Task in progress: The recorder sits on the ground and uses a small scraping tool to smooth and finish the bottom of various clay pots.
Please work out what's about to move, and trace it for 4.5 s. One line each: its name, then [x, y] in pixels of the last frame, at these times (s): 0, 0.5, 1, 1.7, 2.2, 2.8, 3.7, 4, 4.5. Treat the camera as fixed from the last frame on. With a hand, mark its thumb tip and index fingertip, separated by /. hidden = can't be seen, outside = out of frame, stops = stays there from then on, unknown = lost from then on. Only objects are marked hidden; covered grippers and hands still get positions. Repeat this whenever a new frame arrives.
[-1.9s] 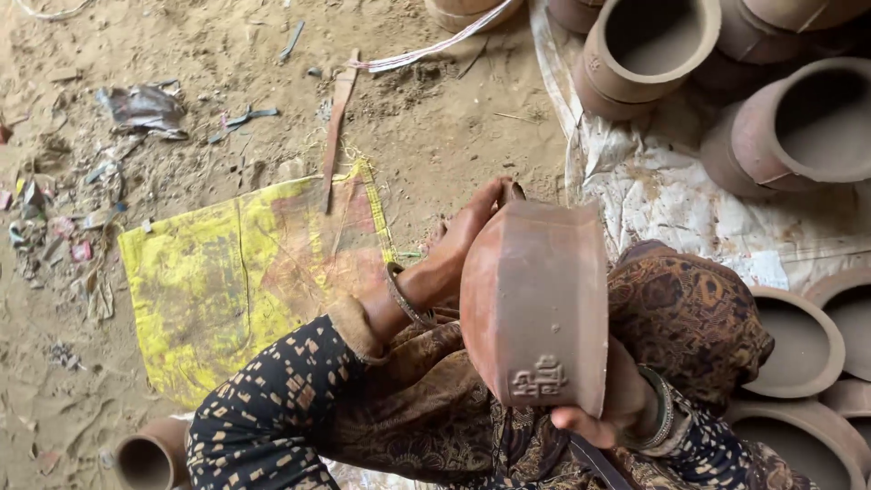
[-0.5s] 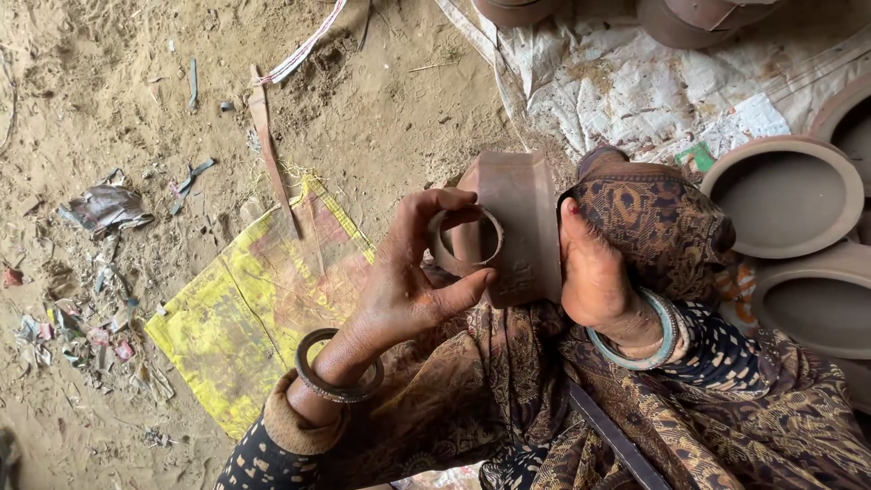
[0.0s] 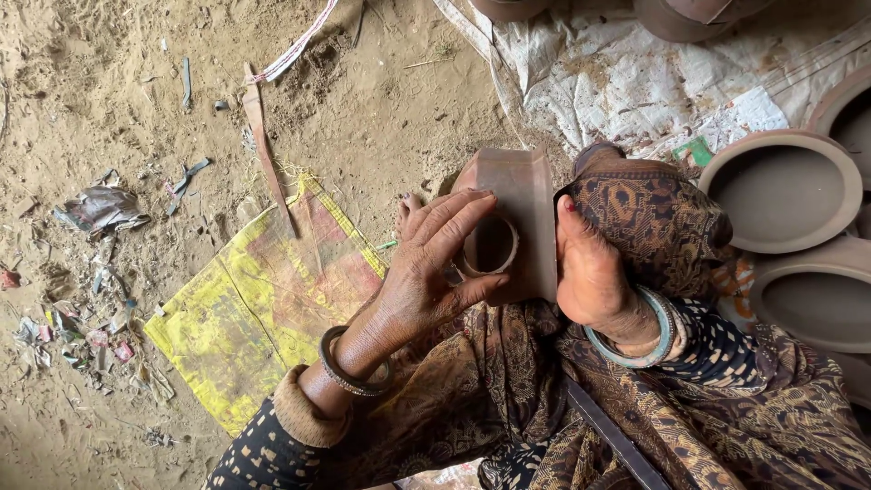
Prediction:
clay pot with embossed mark: [506, 226] [510, 224] [510, 231] [508, 234] [503, 234] [505, 232] [505, 237] [491, 234] [480, 232]
small ring-shaped scraper: [486, 244] [488, 230] [498, 237] [439, 227] [439, 232] [453, 241] [485, 227] [377, 154] [336, 150]
left hand: [502, 288]/[487, 197] [506, 281]/[485, 196] [514, 281]/[492, 195] [466, 279]/[434, 185] [464, 278]/[439, 190] [474, 290]/[451, 195] [497, 274]/[470, 179] [386, 176]/[383, 149] [328, 175]/[356, 146]
right hand: [569, 202]/[515, 196] [571, 200]/[513, 195] [567, 209]/[512, 201] [578, 210]/[513, 210] [575, 212]/[513, 210] [578, 207]/[512, 206] [565, 218]/[512, 211] [567, 258]/[536, 230] [657, 195]/[573, 194]

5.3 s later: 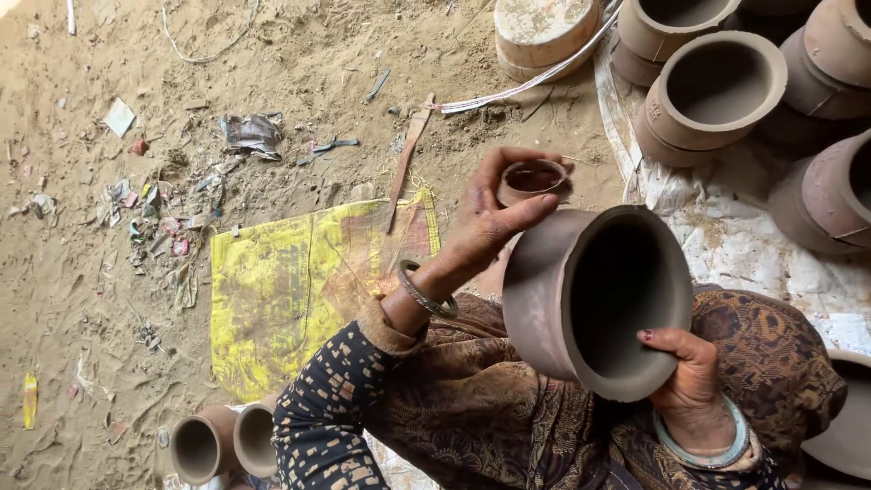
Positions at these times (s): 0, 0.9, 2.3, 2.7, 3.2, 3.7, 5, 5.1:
clay pot with embossed mark: [596, 302] [603, 267] [578, 319] [553, 337] [570, 353] [551, 372] [522, 373] [523, 369]
small ring-shaped scraper: [533, 181] [546, 221] [565, 274] [532, 261] [529, 331] [587, 354] [574, 332] [567, 324]
left hand: [551, 199]/[548, 160] [565, 229]/[565, 182] [574, 302]/[602, 249] [538, 281]/[554, 224] [537, 367]/[558, 308] [582, 385]/[620, 347] [536, 360]/[611, 337] [527, 345]/[596, 310]
right hand: [655, 332]/[637, 312] [623, 321]/[627, 302] [615, 366]/[644, 288] [605, 375]/[615, 292] [607, 381]/[627, 298] [579, 393]/[588, 315] [572, 389]/[578, 315] [581, 374]/[603, 301]

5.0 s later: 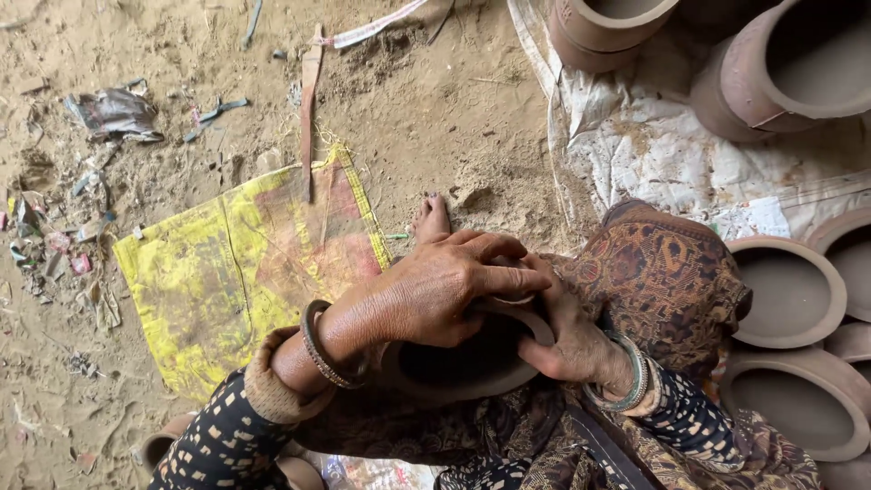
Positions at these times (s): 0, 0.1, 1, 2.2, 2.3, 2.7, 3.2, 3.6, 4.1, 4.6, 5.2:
clay pot with embossed mark: [467, 333] [465, 331] [522, 299] [550, 266] [552, 274] [537, 301] [529, 314] [528, 315] [505, 308] [476, 309] [492, 295]
small ring-shaped scraper: [506, 286] [497, 280] [498, 271] [472, 256] [481, 263] [508, 282] [509, 295] [530, 304] [478, 285] [553, 320] [490, 249]
left hand: [472, 324]/[545, 285] [459, 311]/[524, 259] [505, 306]/[546, 249] [473, 281]/[493, 208] [491, 294]/[504, 217] [521, 314]/[559, 258] [511, 334]/[546, 269] [542, 340]/[576, 292] [479, 325]/[506, 255] [548, 348]/[598, 311] [478, 266]/[518, 219]
right hand: [521, 338]/[516, 259] [526, 323]/[539, 239] [552, 323]/[570, 236] [573, 306]/[619, 220] [579, 308]/[619, 222] [567, 324]/[588, 235] [558, 328]/[576, 242] [547, 335]/[551, 252] [545, 332]/[556, 245] [511, 339]/[507, 282] [543, 306]/[583, 219]

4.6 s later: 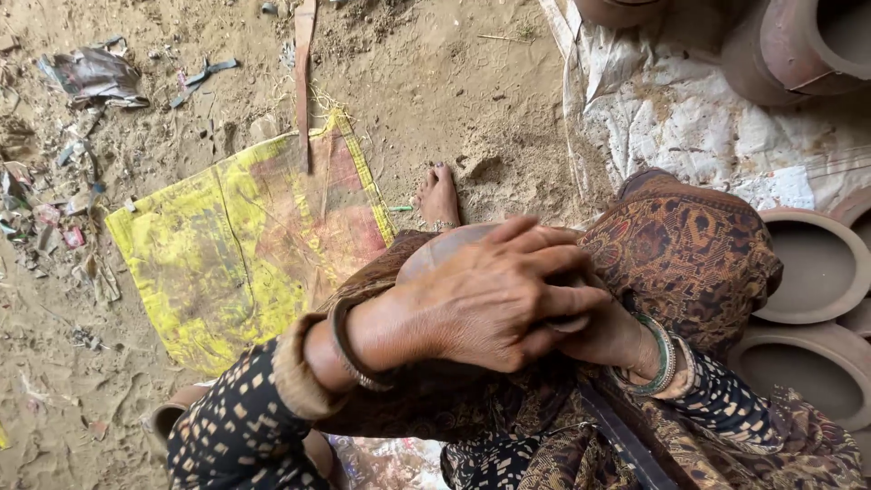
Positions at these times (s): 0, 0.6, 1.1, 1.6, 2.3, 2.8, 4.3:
clay pot with embossed mark: [479, 293] [495, 281] [542, 246] [477, 302] [524, 272] [480, 324] [464, 313]
small ring-shaped scraper: [562, 310] [491, 233] [462, 242] [544, 278] [464, 252] [517, 287] [463, 284]
left hand: [557, 340]/[612, 300] [479, 252]/[522, 200] [483, 268]/[493, 189] [543, 307]/[594, 254] [477, 292]/[500, 222] [515, 321]/[552, 276] [461, 314]/[501, 249]
right hand: [518, 322]/[511, 264] [551, 290]/[595, 193] [577, 285]/[593, 208] [534, 312]/[533, 246] [562, 302]/[579, 209] [529, 328]/[529, 245] [512, 330]/[521, 234]

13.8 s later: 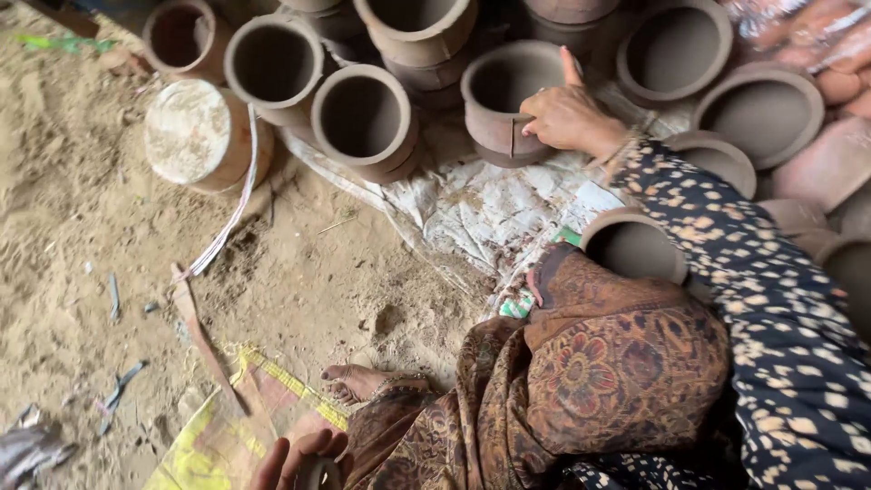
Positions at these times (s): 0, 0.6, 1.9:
small ring-shaped scraper: [318, 475] outside [434, 460]
clay pot with raised seam: [520, 98] [448, 399] [443, 402]
left hand: [275, 445]/[323, 436] outside [467, 484]/[433, 431]
right hand: [531, 127]/[536, 120] [505, 426]/[487, 412] [495, 420]/[478, 413]

